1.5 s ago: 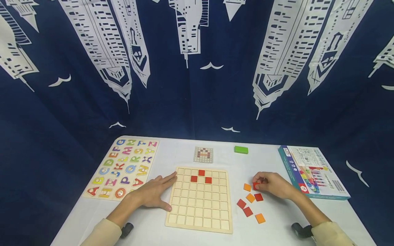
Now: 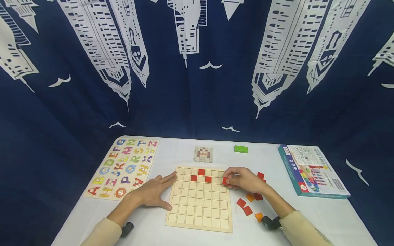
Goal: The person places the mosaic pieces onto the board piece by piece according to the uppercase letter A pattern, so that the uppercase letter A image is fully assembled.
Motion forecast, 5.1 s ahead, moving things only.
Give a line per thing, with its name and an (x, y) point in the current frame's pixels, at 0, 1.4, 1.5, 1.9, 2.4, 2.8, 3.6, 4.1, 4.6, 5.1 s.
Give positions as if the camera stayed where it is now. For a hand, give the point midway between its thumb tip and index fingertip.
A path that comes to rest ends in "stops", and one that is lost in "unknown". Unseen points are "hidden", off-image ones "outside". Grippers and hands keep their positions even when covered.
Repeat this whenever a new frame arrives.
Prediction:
red square mosaic tile: (226, 182) (199, 180) (197, 180) (191, 183) (187, 184) stops
right hand: (229, 181) (203, 179) (201, 179) (194, 180) (190, 183) (190, 182) (190, 183) (190, 183) (192, 183) (215, 178)

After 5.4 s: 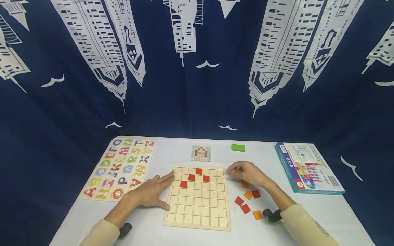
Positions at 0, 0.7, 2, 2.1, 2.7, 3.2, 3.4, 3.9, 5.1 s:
red square mosaic tile: (258, 174) (258, 174) (257, 173) (256, 173) (248, 172) (240, 173) (236, 173) (222, 175) (199, 183)
right hand: (233, 174) (256, 171) (259, 172) (259, 171) (252, 170) (243, 172) (238, 172) (225, 173) (202, 180)

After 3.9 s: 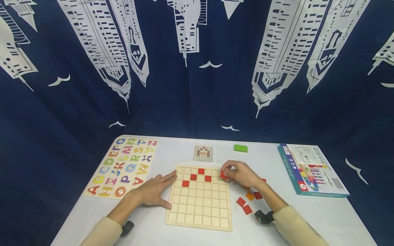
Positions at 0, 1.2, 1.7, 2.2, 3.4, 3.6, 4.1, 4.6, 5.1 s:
red square mosaic tile: (224, 175) (201, 183) (190, 190) (186, 191) stops
right hand: (227, 173) (203, 180) (193, 186) (189, 188) (188, 190) (188, 189) (188, 190) (192, 189) (209, 183)

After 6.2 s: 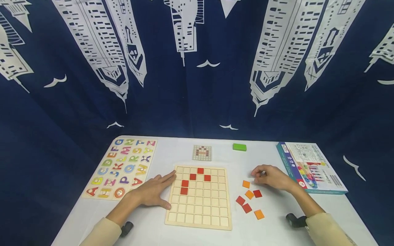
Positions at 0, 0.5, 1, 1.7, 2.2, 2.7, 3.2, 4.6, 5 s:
red square mosaic tile: (262, 180) (262, 180) (262, 178) (257, 179) (253, 179) (245, 179) (239, 178) (225, 180) (220, 181)
right hand: (257, 178) (263, 180) (265, 179) (261, 178) (256, 177) (248, 177) (243, 177) (227, 179) (223, 180)

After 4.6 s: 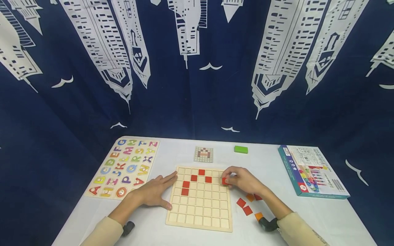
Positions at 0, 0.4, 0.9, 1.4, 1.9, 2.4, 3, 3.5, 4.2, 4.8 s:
red square mosaic tile: (225, 182) (221, 182) (211, 183) (199, 185) (190, 192) (186, 197) stops
right hand: (228, 180) (224, 181) (213, 182) (202, 184) (194, 190) (189, 194) (186, 198) stops

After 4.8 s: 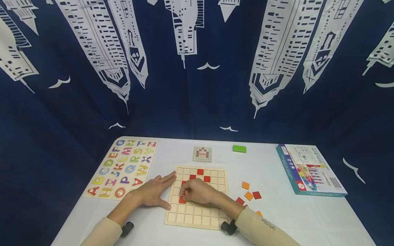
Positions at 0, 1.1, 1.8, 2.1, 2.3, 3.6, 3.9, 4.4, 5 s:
red square mosaic tile: (257, 195) (257, 195) (257, 195) (257, 195) (257, 195) (256, 194) (256, 192) (253, 191) (250, 191)
right hand: (186, 198) (228, 187) (247, 185) (249, 186) (249, 186) (258, 196) (258, 195) (256, 190) (253, 189)

